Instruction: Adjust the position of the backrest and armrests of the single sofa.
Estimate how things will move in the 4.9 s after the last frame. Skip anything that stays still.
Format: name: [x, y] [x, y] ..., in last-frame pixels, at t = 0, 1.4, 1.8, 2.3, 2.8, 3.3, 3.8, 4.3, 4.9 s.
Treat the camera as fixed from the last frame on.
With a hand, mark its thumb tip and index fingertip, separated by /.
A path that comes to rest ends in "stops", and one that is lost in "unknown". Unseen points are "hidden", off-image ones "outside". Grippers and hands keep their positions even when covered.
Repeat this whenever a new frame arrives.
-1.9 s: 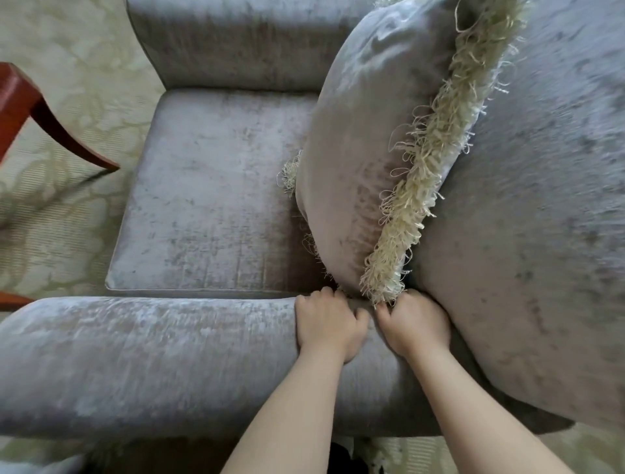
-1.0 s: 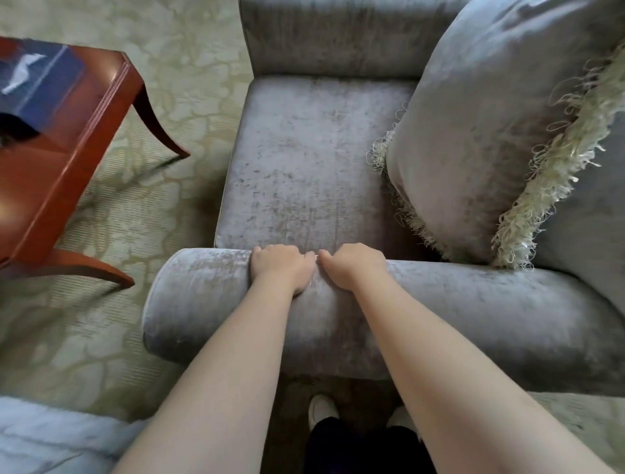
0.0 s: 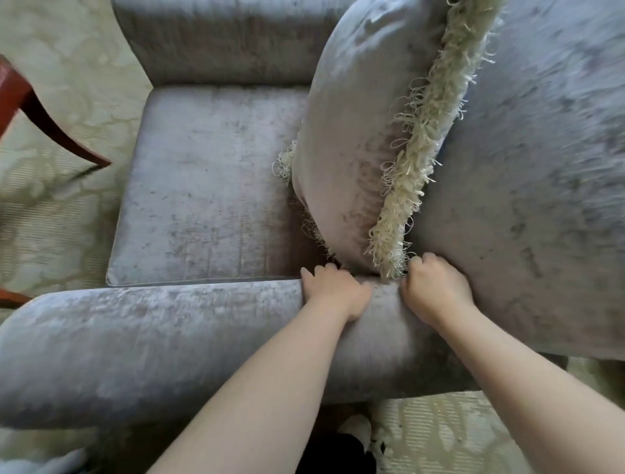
grey velvet armchair: [303, 215] [307, 235] [313, 231] [308, 183] stops
left hand: [359, 280]/[336, 277] [372, 303]/[361, 309] [371, 290]/[357, 303] outside/[604, 44] outside outside/[610, 51] outside outside outside
right hand: [411, 270]/[418, 268] [389, 294]/[393, 296] [388, 293]/[395, 292] outside outside outside outside outside outside

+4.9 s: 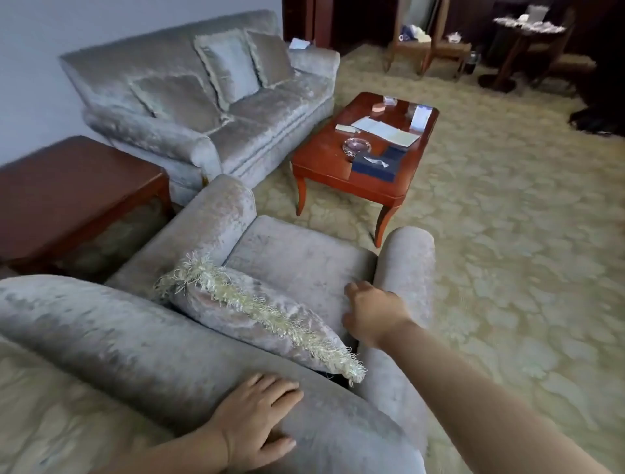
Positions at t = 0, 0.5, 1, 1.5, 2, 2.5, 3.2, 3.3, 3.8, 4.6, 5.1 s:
grey velvet armchair: [254, 337] [254, 337] [254, 337] [250, 306] [236, 336] [240, 349] [205, 302] stops
left hand: [292, 456]/[302, 409] [270, 384]/[206, 379] [320, 409]/outside [312, 413]/outside outside outside outside outside outside outside outside
right hand: [348, 306]/[350, 292] [399, 374]/[386, 349] [308, 406]/[290, 370] outside outside outside outside outside outside/[253, 415] outside outside/[32, 289]

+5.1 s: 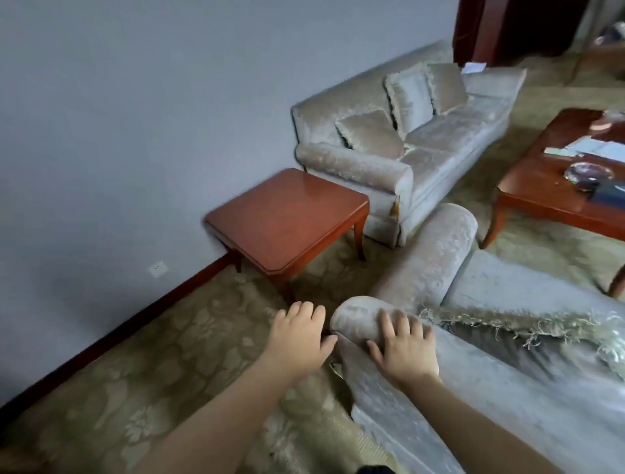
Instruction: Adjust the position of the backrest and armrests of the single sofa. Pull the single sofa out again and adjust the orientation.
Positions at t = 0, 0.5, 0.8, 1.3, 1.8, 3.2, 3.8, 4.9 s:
grey velvet armchair: [493, 357] [493, 357] [493, 357] [493, 357] [491, 337] [504, 364] [529, 394] [529, 394]
left hand: [336, 334]/[323, 309] [350, 340]/[384, 310] [368, 354]/[404, 319] [376, 364]/[422, 328] [397, 352]/[436, 352] [425, 368]/[451, 346] outside outside
right hand: [369, 343]/[386, 316] [373, 332]/[390, 317] [397, 317]/[412, 318] [498, 365]/[491, 459] [511, 390]/outside [510, 382]/[540, 416] outside outside

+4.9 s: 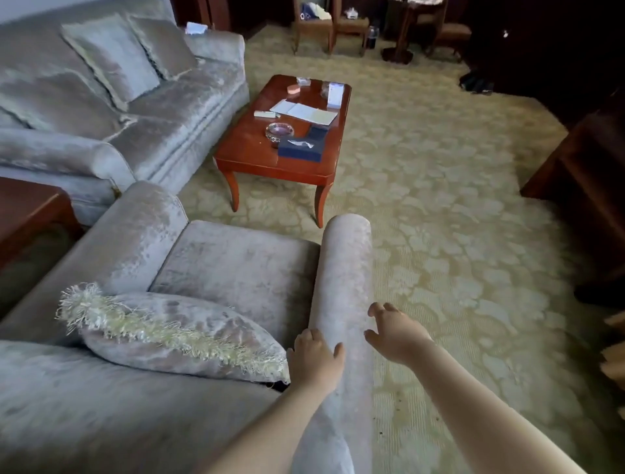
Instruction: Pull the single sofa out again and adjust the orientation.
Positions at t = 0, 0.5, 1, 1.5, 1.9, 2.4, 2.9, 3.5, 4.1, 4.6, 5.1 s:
grey velvet armchair: [205, 337] [205, 337] [205, 337] [205, 337] [205, 337] [164, 378] [176, 379] [201, 397] [206, 393] [191, 370] [205, 328]
left hand: [338, 340]/[317, 336] [368, 338]/[337, 339] [339, 309]/[318, 320] [270, 381]/[239, 420] [285, 446]/outside [274, 473]/outside outside outside outside/[353, 467] outside [280, 458]/outside
right hand: [365, 325]/[369, 307] [394, 313]/[385, 296] [355, 283]/[340, 272] [290, 324]/[271, 322] outside outside outside outside outside outside outside/[149, 435]

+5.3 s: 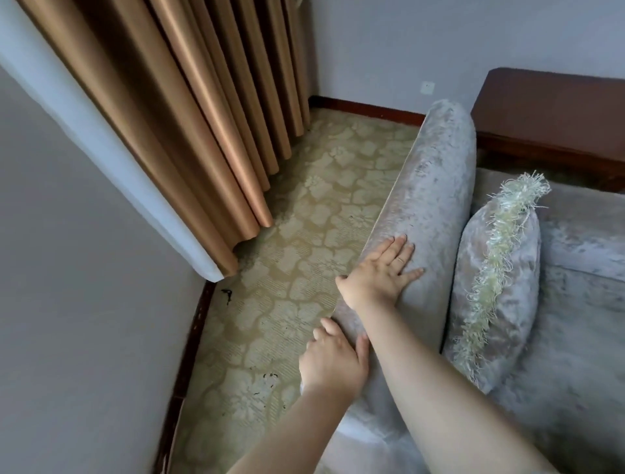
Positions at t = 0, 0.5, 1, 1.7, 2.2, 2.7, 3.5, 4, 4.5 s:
grey velvet armchair: [483, 298] [483, 298] [483, 298] [483, 298] [483, 298] [483, 298] [508, 247] [515, 235] [535, 250]
left hand: [361, 330]/[323, 317] [330, 273]/[323, 247] [339, 200]/[353, 173] [387, 156]/[415, 139] [462, 122]/[487, 111] [466, 123]/[478, 128] [454, 96]/[457, 101] [464, 93]/[467, 98] [479, 91]/[479, 101]
right hand: [332, 273]/[396, 238] [343, 266]/[396, 239] [351, 265]/[395, 238] [391, 194]/[434, 197] [440, 131]/[478, 136] [458, 122]/[466, 149] [439, 128]/[433, 137] unknown

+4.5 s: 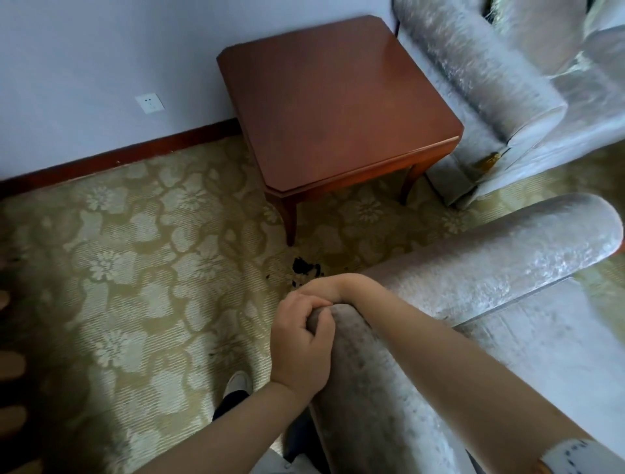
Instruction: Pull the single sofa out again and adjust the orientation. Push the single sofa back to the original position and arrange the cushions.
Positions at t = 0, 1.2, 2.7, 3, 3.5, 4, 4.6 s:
grey velvet armchair: [478, 357] outside outside outside outside outside outside
left hand: [325, 307]/[334, 309] outside/[474, 471] outside outside outside outside unknown
right hand: [302, 300]/[300, 308] outside outside outside outside outside outside

